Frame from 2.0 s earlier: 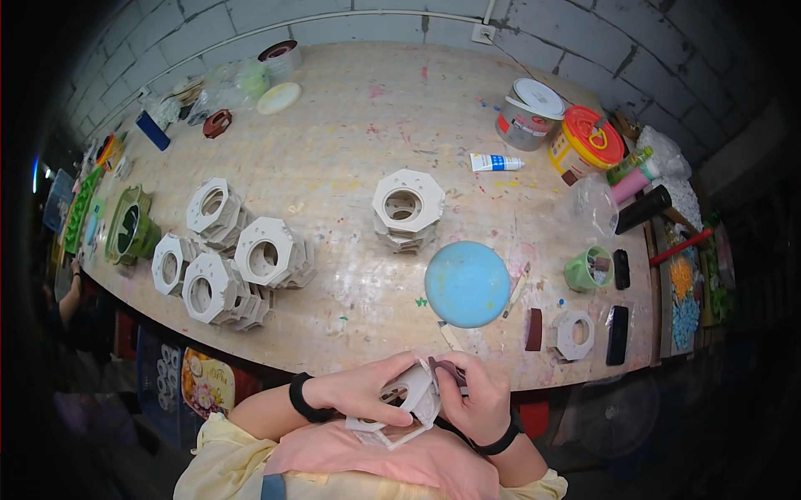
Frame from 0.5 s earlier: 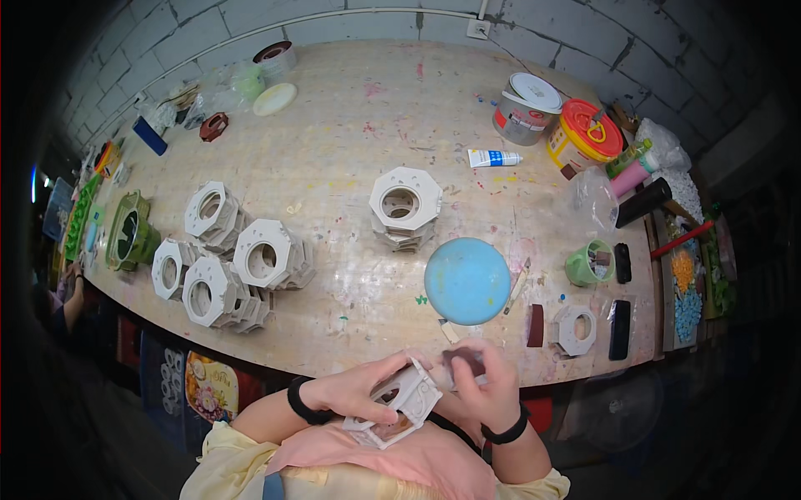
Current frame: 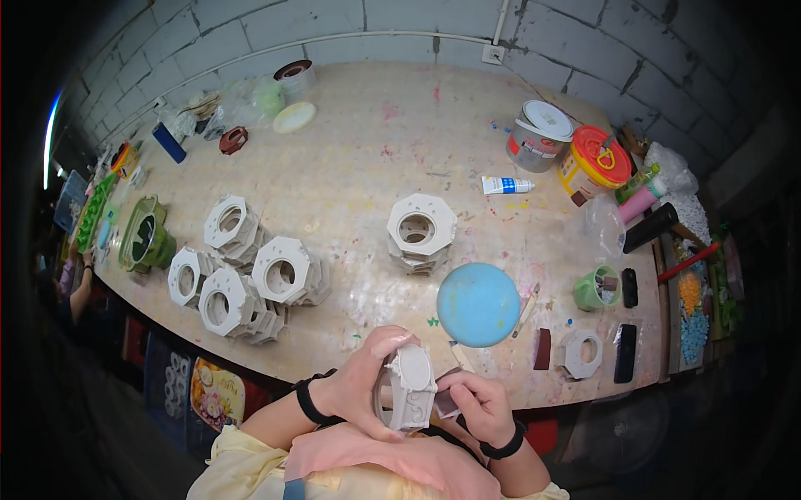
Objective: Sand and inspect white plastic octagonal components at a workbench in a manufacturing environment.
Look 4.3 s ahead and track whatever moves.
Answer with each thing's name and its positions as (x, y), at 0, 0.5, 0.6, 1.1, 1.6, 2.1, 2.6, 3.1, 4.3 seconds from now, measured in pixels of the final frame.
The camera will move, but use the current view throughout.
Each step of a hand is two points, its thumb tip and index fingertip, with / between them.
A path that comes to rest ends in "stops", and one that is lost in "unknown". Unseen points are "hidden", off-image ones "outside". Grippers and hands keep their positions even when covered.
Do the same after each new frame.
white octagonal plastic component: (407, 389) (426, 375) (429, 373) (430, 375) (421, 371) (428, 370) (426, 372) (315, 271) (279, 266)
dark red sandpaper piece: (448, 395) hidden hidden hidden hidden hidden hidden (456, 378) (454, 383)
left hand: (404, 434)/(413, 337) (403, 411)/(397, 334) (403, 407)/(401, 344) (409, 398)/(414, 359) (414, 391)/(414, 347) (411, 419)/(414, 366) (412, 421)/(419, 369) (334, 314)/(320, 278) (290, 300)/(284, 269)
right hand: (454, 384)/(442, 383) (421, 407)/(427, 400) (420, 410)/(428, 403) (412, 418)/(429, 409) (411, 416)/(429, 409) (458, 380)/(440, 382) (447, 393)/(436, 391) (461, 376)/(452, 382) (457, 380)/(449, 387)

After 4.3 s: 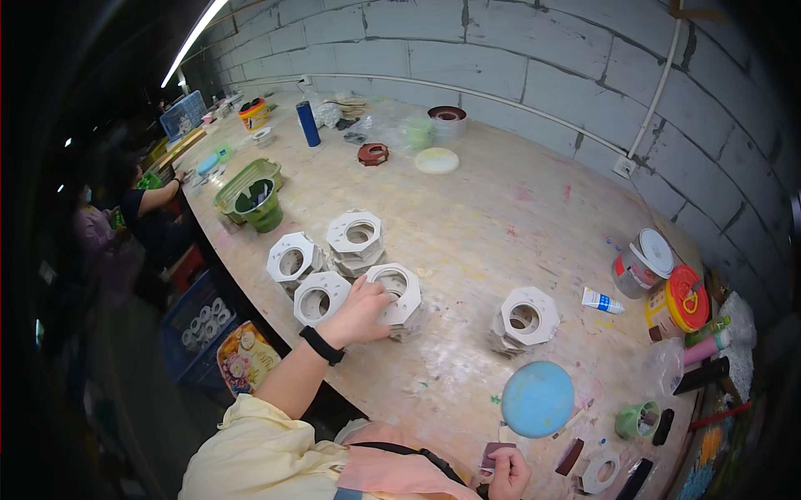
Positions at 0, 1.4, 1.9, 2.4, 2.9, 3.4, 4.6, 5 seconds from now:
white octagonal plastic component: (528, 316) (530, 315) (529, 318) (522, 315) (516, 301) (537, 406) (491, 449) (498, 439)
dark red sandpaper piece: (497, 456) hidden (519, 452) (514, 450) (513, 449) hidden hidden (562, 439)
left hand: (387, 329)/(394, 300) (516, 317)/(504, 299) (510, 319)/(500, 307) (502, 322)/(503, 307) (496, 313)/(495, 297) (499, 416)/(507, 400) (490, 428)/(507, 417) (480, 417)/(493, 399)
right hand: (501, 455)/(491, 458) (531, 443)/(525, 444) (518, 447)/(513, 446) (512, 448)/(508, 449) (511, 447)/(507, 447) (534, 438)/(535, 424) (502, 455)/(509, 448) (541, 443)/(550, 431)

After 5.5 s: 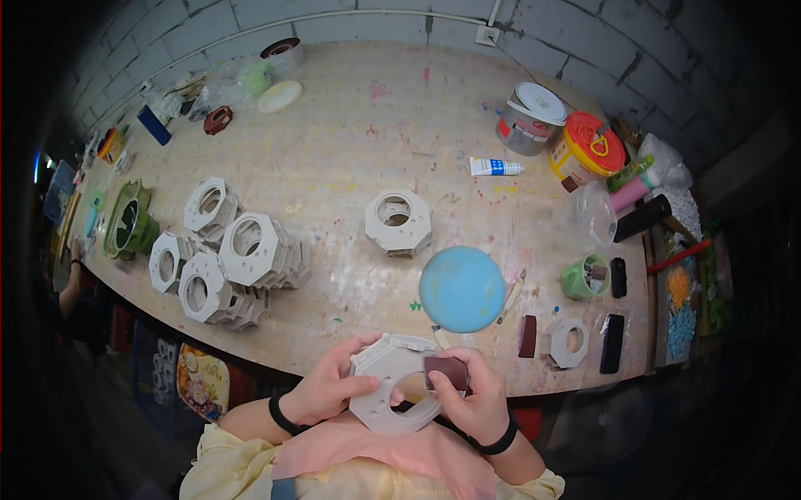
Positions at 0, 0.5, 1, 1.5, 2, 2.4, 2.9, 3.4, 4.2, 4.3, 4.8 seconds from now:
white octagonal plastic component: (397, 384) (391, 388) (392, 388) (392, 387) (394, 386) (395, 385) (384, 366) (387, 369) (376, 337) (376, 337) (382, 339)
dark red sandpaper piece: (446, 372) (436, 377) (436, 376) (442, 374) (444, 373) (445, 372) (468, 383) (471, 360) (440, 385) (438, 378) (469, 364)
left hand: (378, 381)/(389, 339) (377, 385)/(386, 346) (378, 384)/(386, 347) (378, 384)/(386, 348) (380, 384)/(388, 347) (380, 381)/(388, 349) (352, 350)/(368, 325) (351, 348)/(369, 322) (339, 324)/(354, 303) (338, 325)/(353, 303) (329, 315)/(360, 300)
right hand: (435, 374)/(444, 354) (426, 375)/(436, 361) (429, 374)/(435, 361) (433, 373)/(439, 361) (429, 374)/(435, 363) (429, 373)/(435, 362) (459, 381)/(461, 370) (461, 359)/(468, 346) (430, 382)/(435, 369) (434, 372)/(439, 359) (458, 358)/(462, 343)

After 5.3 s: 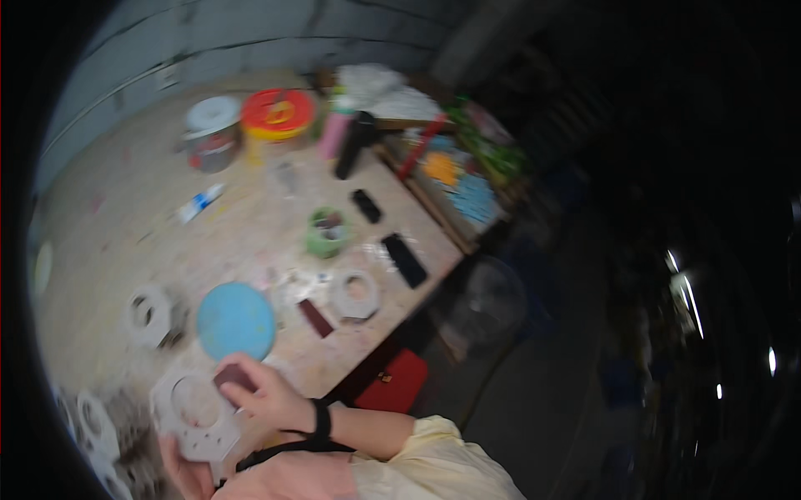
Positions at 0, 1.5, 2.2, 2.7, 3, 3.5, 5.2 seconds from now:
white octagonal plastic component: (196, 412) (205, 405) (202, 421) (192, 414) (197, 418) (219, 437) (222, 444)
dark red sandpaper piece: (234, 380) (275, 392) (266, 406) (253, 426) (251, 385) (237, 443) (259, 412)
left hand: (168, 435)/(174, 408) (199, 437)/(202, 410) (204, 455)/(206, 429) (193, 443)/(195, 414) (194, 445)/(198, 419) (169, 428)/(202, 415) (225, 458)/(233, 439)
right hand: (229, 389)/(223, 372) (265, 395)/(262, 378) (256, 407)/(248, 390) (245, 427)/(237, 412) (246, 386)/(239, 373) (234, 451)/(220, 433) (250, 413)/(244, 400)

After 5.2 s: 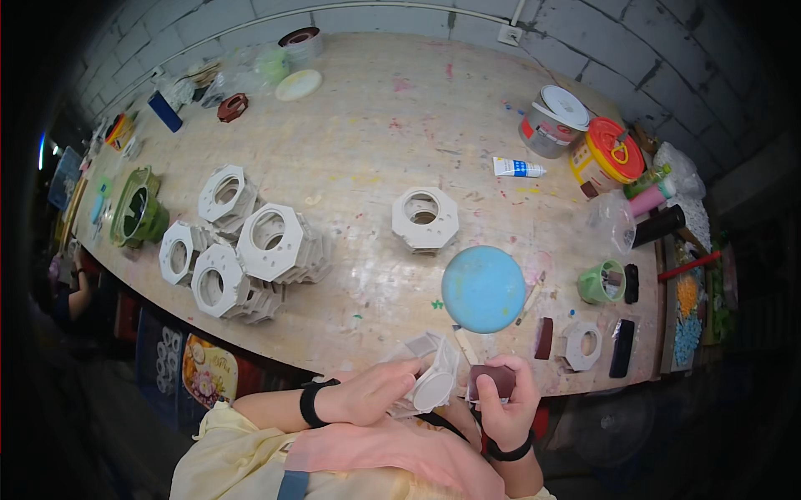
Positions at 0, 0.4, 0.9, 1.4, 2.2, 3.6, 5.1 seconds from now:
white octagonal plastic component: (423, 374) (421, 383) (416, 382) (418, 383) (407, 375) (421, 389) (396, 346)
dark red sandpaper piece: (492, 381) (485, 396) (471, 401) (469, 403) (469, 400) (470, 391) (474, 389)
left hand: (417, 387)/(432, 376) (415, 380)/(436, 378) (425, 398)/(436, 387) (426, 396)/(436, 389) (423, 420)/(433, 383) (419, 433)/(434, 404) (389, 360)/(395, 338)
right hand: (481, 375)/(489, 363) (475, 391)/(485, 379) (463, 397)/(468, 383) (458, 401)/(466, 385) (459, 396)/(464, 381) (456, 394)/(461, 384) (467, 388)/(481, 378)

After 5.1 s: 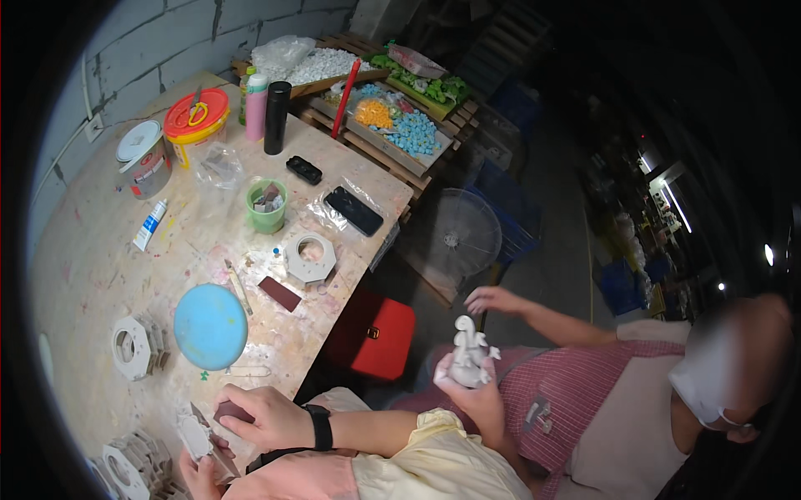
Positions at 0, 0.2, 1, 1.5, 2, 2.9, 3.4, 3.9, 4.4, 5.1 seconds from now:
dark red sandpaper piece: (233, 414) (235, 421) (243, 433) (236, 427) stops
right hand: (228, 420)/(224, 404) (230, 427)/(224, 413) (238, 440)/(227, 427) (232, 432)/(221, 420) stops

